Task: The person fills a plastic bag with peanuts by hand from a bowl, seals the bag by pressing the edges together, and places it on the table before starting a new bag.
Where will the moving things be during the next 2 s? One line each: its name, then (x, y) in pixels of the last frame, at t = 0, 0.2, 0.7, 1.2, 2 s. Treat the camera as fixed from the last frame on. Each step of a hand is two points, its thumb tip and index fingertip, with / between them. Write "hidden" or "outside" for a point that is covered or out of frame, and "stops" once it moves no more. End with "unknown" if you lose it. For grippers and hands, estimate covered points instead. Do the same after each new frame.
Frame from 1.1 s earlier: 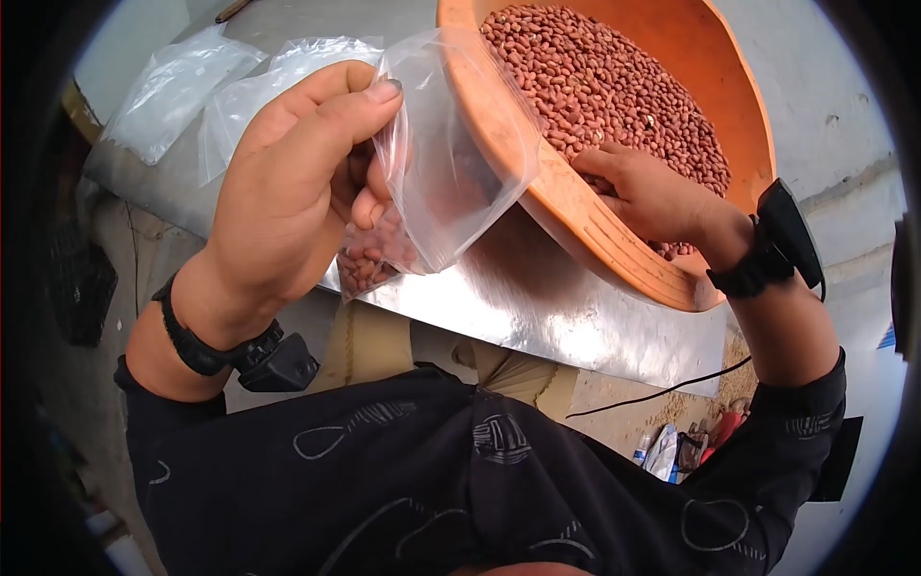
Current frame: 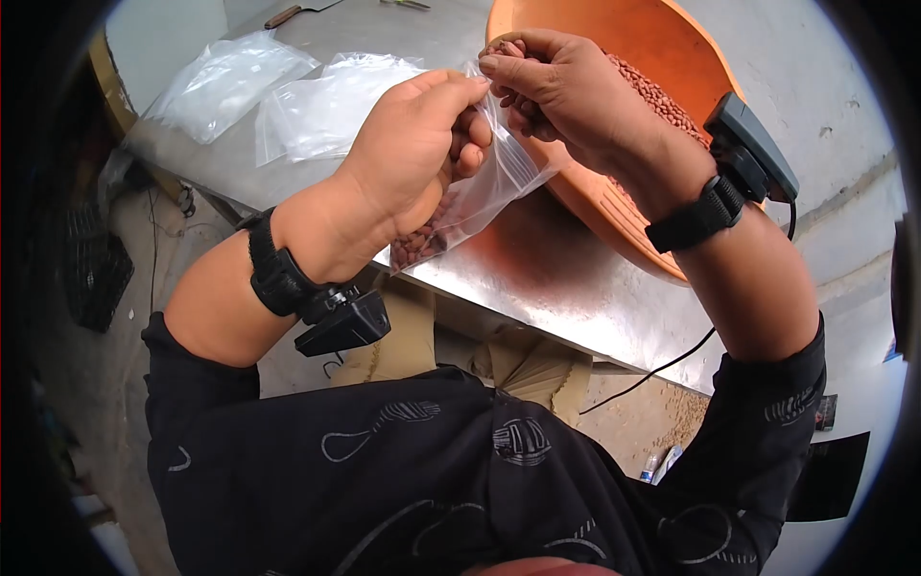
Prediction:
clear zip bag with peanuts: (472, 187) (474, 187) (485, 155) (504, 135) (482, 159)
left hand: (478, 81)/(482, 103) (477, 77)/(479, 102) (468, 77)/(462, 105) stops
right hand: (484, 62)/(502, 83) (487, 67)/(491, 77) (578, 44)/(571, 57) (596, 129)/(600, 121) (598, 87)/(590, 96)

